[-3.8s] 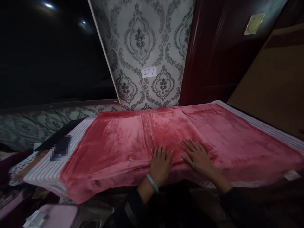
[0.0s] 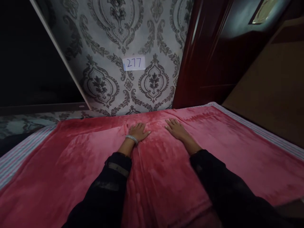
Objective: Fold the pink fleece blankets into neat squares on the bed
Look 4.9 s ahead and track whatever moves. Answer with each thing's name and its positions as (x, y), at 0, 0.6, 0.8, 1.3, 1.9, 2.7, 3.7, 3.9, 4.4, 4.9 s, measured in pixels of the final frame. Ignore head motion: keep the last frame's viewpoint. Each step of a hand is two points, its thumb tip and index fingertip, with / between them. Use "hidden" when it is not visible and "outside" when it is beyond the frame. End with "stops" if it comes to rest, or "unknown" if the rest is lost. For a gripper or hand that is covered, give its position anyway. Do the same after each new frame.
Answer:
folded pink fleece blanket: (159, 165) (159, 165) (159, 165) (159, 165) (159, 165) (159, 165) (171, 172) (171, 172) (171, 170) (170, 168)
left hand: (150, 132)/(146, 124) (159, 136)/(151, 123) (159, 139)/(151, 126) (159, 139)/(151, 125) (166, 165)/(161, 146) (178, 182)/(169, 156) outside/(173, 204) (171, 218)/(172, 200) (159, 175)/(163, 178) (159, 179)/(161, 178)
right hand: (165, 126)/(165, 121) (165, 125)/(166, 120) (158, 129)/(157, 120) (171, 128)/(171, 122) (164, 157)/(159, 144) (186, 168)/(180, 153) (220, 211)/(209, 188) (208, 209)/(197, 194) (204, 206)/(192, 196) (188, 205)/(178, 197)

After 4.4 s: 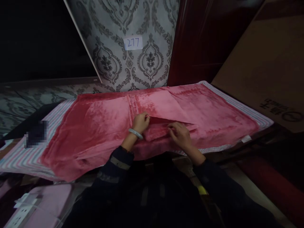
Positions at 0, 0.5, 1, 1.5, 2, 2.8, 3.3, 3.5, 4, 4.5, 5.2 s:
folded pink fleece blanket: (154, 114) (154, 114) (154, 113) (154, 113) (153, 113) (154, 113) (152, 116) (152, 116) (152, 116) (152, 116) (148, 121)
left hand: (148, 118)/(150, 120) (147, 120)/(148, 118) (150, 125)/(150, 127) (149, 125)/(151, 127) (143, 130)/(147, 131) (139, 130)/(148, 129) (159, 138)/(156, 124) (159, 138)/(157, 125) (151, 140)/(150, 128) (142, 147)/(141, 135) (109, 145)/(109, 138)
right hand: (170, 128)/(165, 127) (163, 131)/(158, 130) (162, 125)/(158, 125) (165, 130)/(160, 128) (161, 135)/(159, 132) (178, 134)/(172, 129) (170, 125)/(169, 118) (171, 126)/(169, 119) (152, 129)/(147, 121) (146, 135)/(140, 127) (129, 139)/(125, 135)

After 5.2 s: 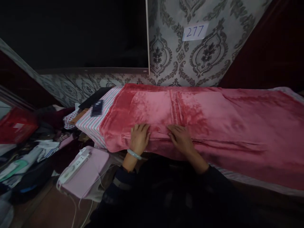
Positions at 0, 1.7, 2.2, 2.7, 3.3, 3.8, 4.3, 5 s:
folded pink fleece blanket: (192, 119) (186, 115) (184, 115) (221, 107) (224, 111) (218, 112) (218, 111) (218, 109)
left hand: (149, 132)/(150, 125) (128, 117)/(124, 121) unknown
right hand: (169, 132)/(164, 127) (158, 140)/(158, 125) (159, 140)/(159, 123) (209, 124)/(207, 119) (231, 118)/(219, 120) (201, 130)/(199, 126) (196, 130)/(190, 127) (270, 144)/(258, 143)

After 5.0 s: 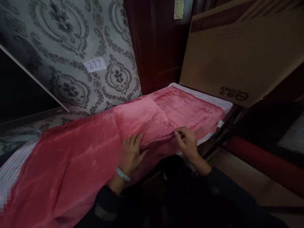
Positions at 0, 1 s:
left hand: (143, 147)/(143, 135) (137, 151)/(131, 140)
right hand: (173, 134)/(171, 135) (170, 124)/(167, 120)

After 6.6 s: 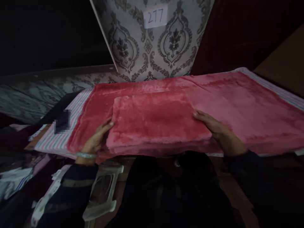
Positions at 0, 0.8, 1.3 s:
left hand: (116, 123)/(115, 117) (121, 122)/(115, 109) (145, 110)/(140, 99)
right hand: (190, 115)/(187, 110) (188, 115)/(188, 101) (158, 105)/(160, 97)

